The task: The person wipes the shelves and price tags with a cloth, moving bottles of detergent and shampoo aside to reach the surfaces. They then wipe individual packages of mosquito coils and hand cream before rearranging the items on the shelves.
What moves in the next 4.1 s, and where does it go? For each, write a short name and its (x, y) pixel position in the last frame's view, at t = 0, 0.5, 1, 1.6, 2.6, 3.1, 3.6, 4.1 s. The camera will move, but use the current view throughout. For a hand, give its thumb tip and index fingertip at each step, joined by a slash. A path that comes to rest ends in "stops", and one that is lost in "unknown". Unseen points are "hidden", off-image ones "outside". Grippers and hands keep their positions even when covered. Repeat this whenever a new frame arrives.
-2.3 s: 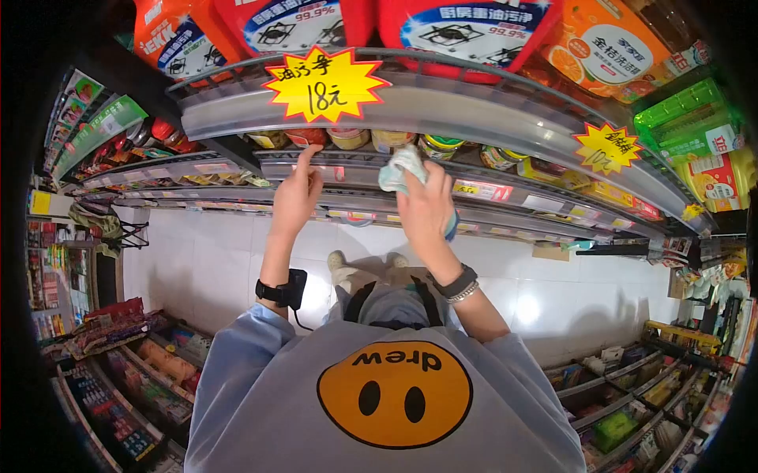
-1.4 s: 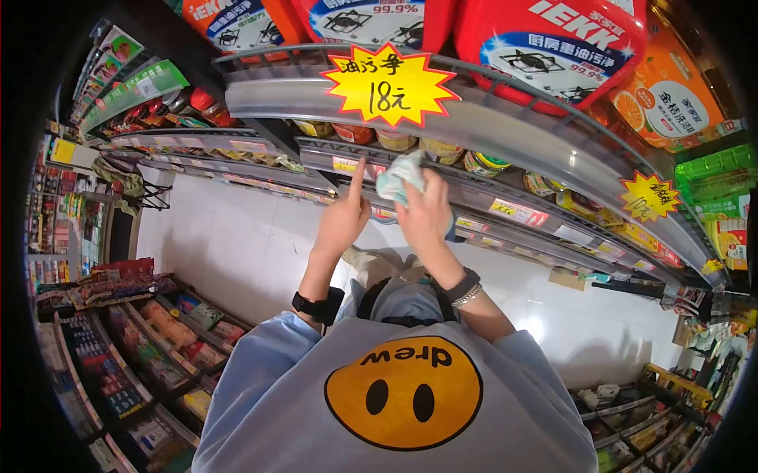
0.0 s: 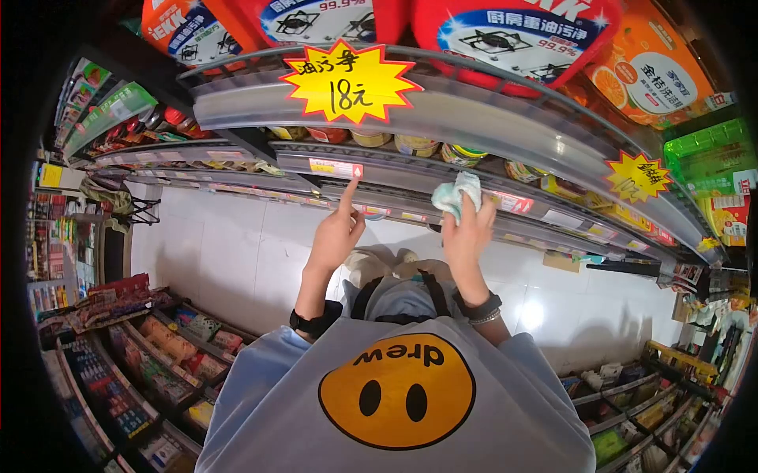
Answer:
green, white and blue cleaning cloth: (457, 195) (433, 204) (311, 205) (314, 167) (415, 204) (433, 225) (448, 202) (468, 195)
left hand: (361, 222)/(352, 179) (370, 226)/(368, 204) (295, 199)/(283, 185) (321, 175)/(300, 156) (412, 207)/(414, 188) (427, 234)/(430, 223) (396, 230)/(403, 225) (402, 229)/(411, 226)
right hand: (448, 216)/(463, 190) (426, 223)/(440, 196) (364, 250)/(351, 219) (426, 235)/(415, 230) (441, 254)/(436, 247) (425, 254)/(463, 215) (443, 223)/(469, 192) (444, 206)/(454, 187)

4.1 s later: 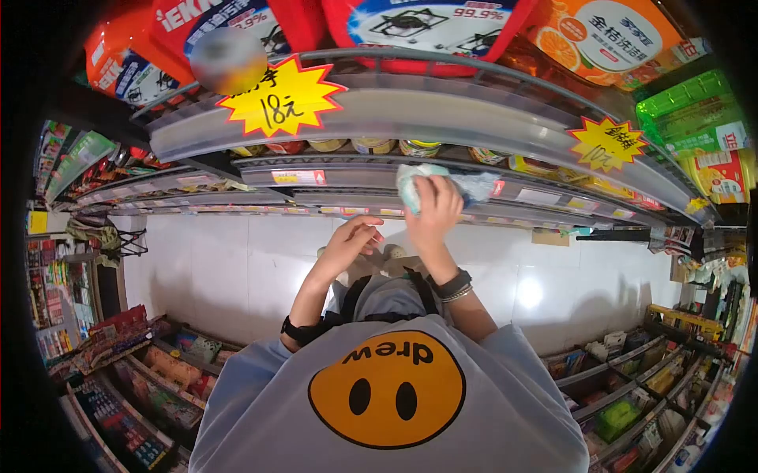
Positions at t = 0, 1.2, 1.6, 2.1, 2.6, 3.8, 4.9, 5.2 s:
green, white and blue cleaning cloth: (434, 186) (509, 190) (534, 196) (560, 202) (545, 201) (527, 203) (534, 203) (576, 212)
right hand: (411, 199)/(417, 179) (487, 207)/(499, 180) (519, 209)/(534, 187) (551, 211)/(565, 192) (537, 205)/(561, 190) (513, 207)/(541, 199) (524, 212)/(551, 202) (567, 215)/(591, 211)

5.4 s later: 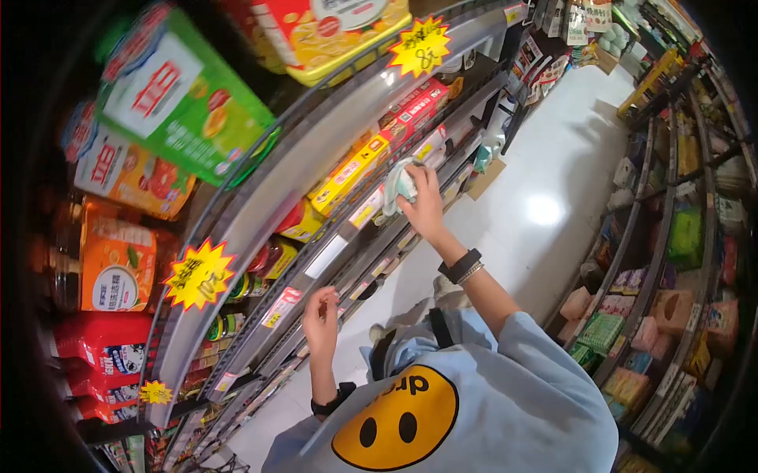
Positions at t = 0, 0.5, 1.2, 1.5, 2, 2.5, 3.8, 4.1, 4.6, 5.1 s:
green, white and blue cleaning cloth: (400, 186) (464, 125) (445, 138) (367, 221) (431, 155) (477, 106) (489, 81) (500, 75) (467, 102) (500, 76)
left hand: (332, 299)/(331, 290) (349, 258)/(331, 243) (361, 254)/(332, 239) (366, 248)/(341, 233) (388, 231)/(386, 219) (407, 204)/(408, 195) (428, 159)/(417, 136) (426, 163)/(412, 139) (427, 163)/(418, 144) (427, 164)/(419, 147)
right hand: (399, 198)/(408, 168) (451, 133)/(472, 114) (431, 155)/(449, 126) (370, 250)/(358, 221) (421, 176)/(434, 142) (468, 113)/(480, 91) (493, 92)/(484, 71) (501, 82)/(494, 63) (475, 119)/(460, 93) (495, 87)/(493, 64)

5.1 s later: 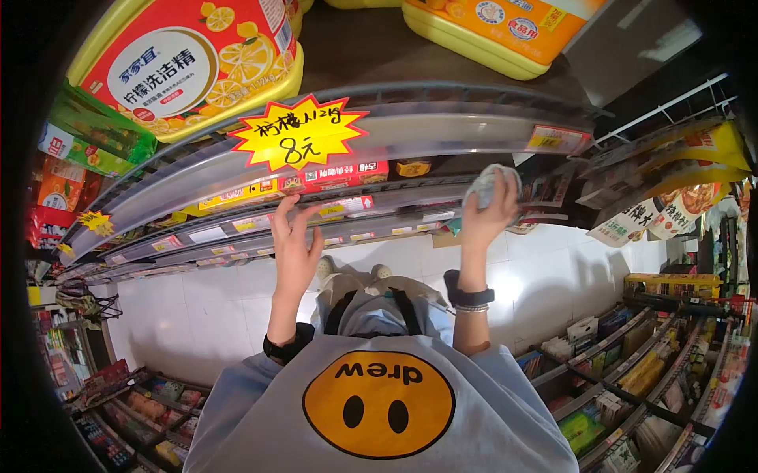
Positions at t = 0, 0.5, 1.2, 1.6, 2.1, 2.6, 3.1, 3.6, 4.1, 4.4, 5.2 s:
green, white and blue cleaning cloth: (491, 188) (463, 201) (487, 201) (484, 201) (464, 206) (470, 199) (411, 206) (460, 202) (391, 215) (406, 156) (548, 145)
right hand: (476, 196)/(496, 171) (454, 209)/(466, 182) (482, 203)/(502, 182) (474, 209)/(492, 184) (456, 214)/(486, 197) (471, 195)/(492, 184) (403, 209)/(432, 195) (454, 197)/(479, 189) (380, 234)/(394, 198) (381, 185)/(392, 131) (539, 140)/(570, 125)

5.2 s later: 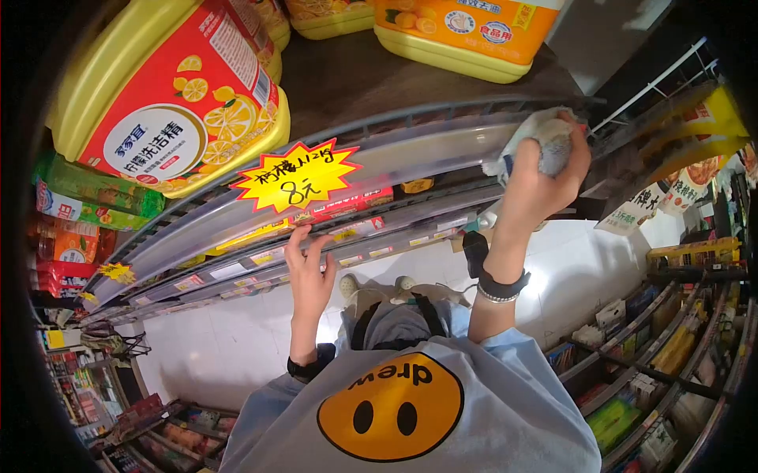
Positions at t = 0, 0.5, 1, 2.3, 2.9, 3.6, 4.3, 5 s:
green, white and blue cleaning cloth: (542, 144) (474, 155) (516, 154) (532, 162) (531, 163) (505, 197) (465, 188) (442, 184)
right hand: (533, 141)/(562, 119) (445, 171)/(466, 137) (496, 165)/(524, 135) (547, 154)/(572, 126) (541, 141)/(567, 140) (530, 198)/(548, 165) (458, 196)/(485, 167) (424, 191)/(445, 157)

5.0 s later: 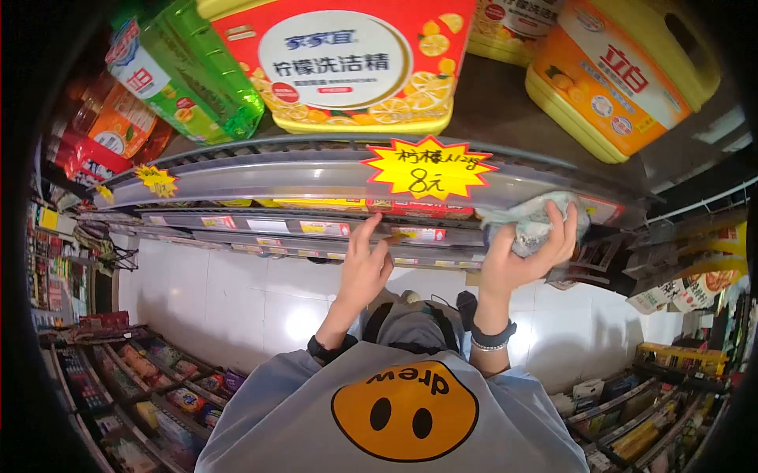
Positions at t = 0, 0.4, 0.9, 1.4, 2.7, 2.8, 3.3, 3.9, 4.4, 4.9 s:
green, white and blue cleaning cloth: (535, 225) (543, 228) (427, 223) (335, 211) (217, 197) (184, 187) (208, 169) (194, 174) (317, 183) (229, 182)
left hand: (384, 255)/(389, 240) (358, 251)/(362, 227) (209, 202)/(199, 178) (208, 208)/(208, 191) (162, 202)/(151, 187) (161, 201)/(151, 186) (161, 198)/(155, 188) (168, 189)/(155, 188) (166, 186)/(152, 186) (161, 190)/(150, 186)
right hand: (516, 224)/(548, 204) (533, 228)/(563, 209) (413, 230)/(429, 198) (326, 208)/(323, 184) (221, 207)/(204, 179) (182, 204)/(163, 184) (209, 183)/(192, 147) (184, 195)/(168, 168) (321, 179)/(316, 138) (214, 211)/(195, 176)

